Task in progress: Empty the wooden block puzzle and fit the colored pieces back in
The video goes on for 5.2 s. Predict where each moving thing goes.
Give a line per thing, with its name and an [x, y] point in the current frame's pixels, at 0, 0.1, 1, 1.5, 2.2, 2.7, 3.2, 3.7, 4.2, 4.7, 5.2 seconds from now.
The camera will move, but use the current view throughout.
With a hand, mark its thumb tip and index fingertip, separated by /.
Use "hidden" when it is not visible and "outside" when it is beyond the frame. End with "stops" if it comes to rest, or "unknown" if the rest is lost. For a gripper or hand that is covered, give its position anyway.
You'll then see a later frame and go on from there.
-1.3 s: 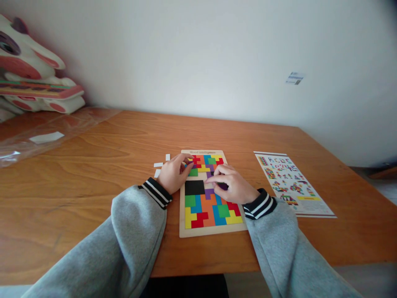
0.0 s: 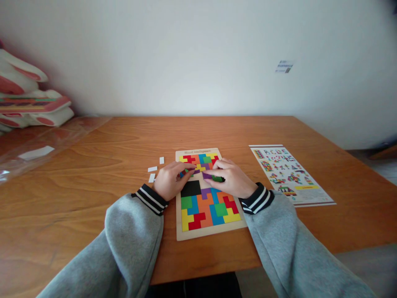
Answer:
purple puzzle piece: [197, 172] [197, 173] [205, 176] stops
left hand: [194, 171]/[195, 168] [194, 172]/[196, 169] [200, 178]/[201, 175] [200, 181]/[203, 180] [199, 181]/[201, 182] [200, 181]/[204, 179] [198, 182]/[204, 176] [197, 180]/[203, 176] [198, 181]/[203, 178] [200, 186]/[208, 182] [198, 185]/[204, 182]
right hand: [206, 178]/[204, 175] [208, 175]/[203, 172] [208, 173]/[206, 171] [208, 178]/[205, 179] [207, 181]/[206, 178] [206, 185]/[206, 175] [206, 186]/[209, 177] [206, 186]/[210, 179] [210, 176]/[212, 171] [211, 179]/[210, 178] [210, 180]/[206, 180]

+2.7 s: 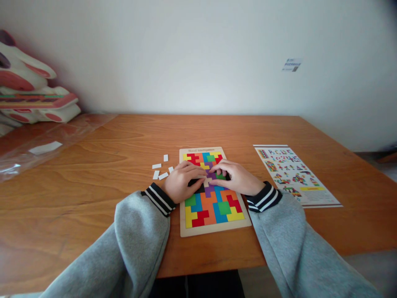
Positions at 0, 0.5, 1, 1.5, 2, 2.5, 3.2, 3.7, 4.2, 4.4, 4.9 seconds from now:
purple puzzle piece: [210, 175] [209, 175] [209, 175] [211, 174] [211, 176] [210, 176] [210, 179] [212, 181] [209, 185] stops
right hand: [210, 183]/[210, 174] [210, 185]/[213, 176] [210, 185]/[214, 178] [215, 174]/[216, 169] [215, 178]/[214, 177] [214, 178]/[210, 178] [212, 180]/[208, 173] [216, 169]/[210, 170] stops

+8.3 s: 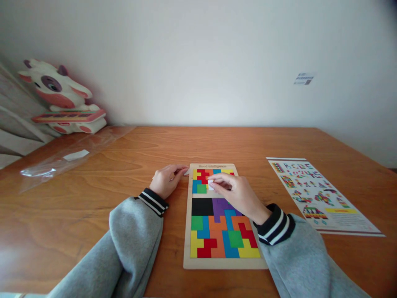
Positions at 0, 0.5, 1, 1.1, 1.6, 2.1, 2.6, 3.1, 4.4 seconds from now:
small white rectangular tile: [211, 185] [211, 188] [210, 191] stops
small white rectangular tile: [186, 172] [198, 176] [199, 183] [200, 182] [199, 186] [200, 195] stops
left hand: [186, 171]/[187, 169] [197, 177]/[199, 176] [198, 184]/[200, 182] [198, 184]/[201, 183] [196, 188]/[201, 185] [197, 202]/[201, 199] [199, 206]/[202, 197] [199, 203]/[202, 198] [200, 201]/[204, 196]
right hand: [211, 184]/[206, 181] [211, 187]/[207, 186] [212, 191]/[210, 193] [211, 191]/[209, 191] [214, 186]/[208, 186] [211, 194]/[205, 196] [216, 194]/[206, 193] [218, 193]/[208, 192] [215, 192]/[210, 190]

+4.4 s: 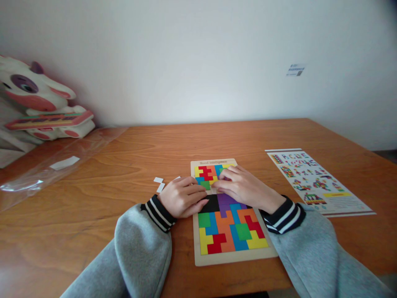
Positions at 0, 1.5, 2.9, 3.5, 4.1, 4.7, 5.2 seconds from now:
left hand: [207, 199]/[210, 195] [189, 186]/[193, 181] [160, 180]/[164, 180] [160, 179]/[164, 179] [160, 179]/[164, 178] [180, 186]/[185, 183] [212, 214]/[216, 191]
right hand: [219, 189]/[214, 187] [219, 191]/[212, 188] [219, 197]/[212, 191] [219, 193]/[216, 189] [219, 201]/[212, 193] [219, 212]/[220, 196] [219, 209]/[221, 196]

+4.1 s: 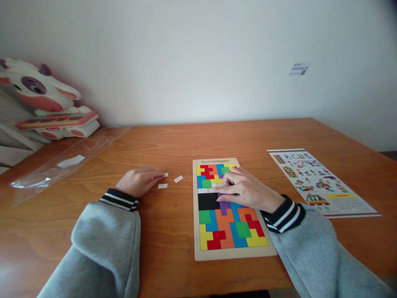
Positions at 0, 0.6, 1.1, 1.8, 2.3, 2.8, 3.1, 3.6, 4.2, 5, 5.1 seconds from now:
small white rectangular tile: [164, 175] [164, 175] [164, 175] [164, 175] [164, 175] [168, 172] [171, 174] [173, 174] [211, 185] [215, 188] [215, 189]
left hand: [162, 178]/[166, 177] [182, 185]/[186, 182] [213, 213]/[217, 191] [216, 212]/[218, 191] [164, 179]/[169, 174] [167, 175]/[170, 173] [171, 176]/[172, 173] [174, 176]/[174, 174] [206, 188]/[213, 187] [220, 203]/[218, 195] [220, 202]/[218, 196]
right hand: [220, 200]/[213, 192] [220, 212]/[221, 195] [220, 208]/[222, 196] [218, 201]/[214, 190] [219, 198]/[216, 191] [221, 197]/[219, 192] [221, 197]/[221, 192] [223, 185]/[221, 180] [226, 180]/[222, 178] [220, 197]/[221, 199] [220, 196]/[218, 196]

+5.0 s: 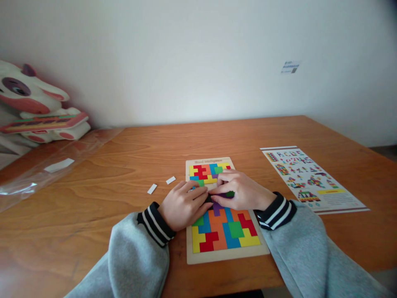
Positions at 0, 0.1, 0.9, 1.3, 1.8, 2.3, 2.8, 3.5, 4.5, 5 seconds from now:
small white rectangular tile: [214, 188] [214, 188] [214, 188] [214, 188] [214, 188] [214, 188] [214, 187] [214, 188] [216, 172] [208, 180]
left hand: [212, 203]/[210, 195] [211, 202]/[210, 196] [215, 211]/[212, 199] [216, 211]/[214, 199] [215, 212]/[215, 197] [215, 212]/[214, 198] [213, 208]/[213, 198] [211, 210]/[208, 204] [207, 206]/[203, 206] [206, 203]/[205, 203]
right hand: [212, 197]/[214, 199] [213, 197]/[211, 196] [220, 186]/[222, 186] [221, 182]/[223, 187] [222, 184]/[222, 188] [221, 186]/[219, 187] [213, 188]/[220, 194] [211, 190]/[219, 184] [213, 176]/[217, 179] [208, 182]/[205, 180]

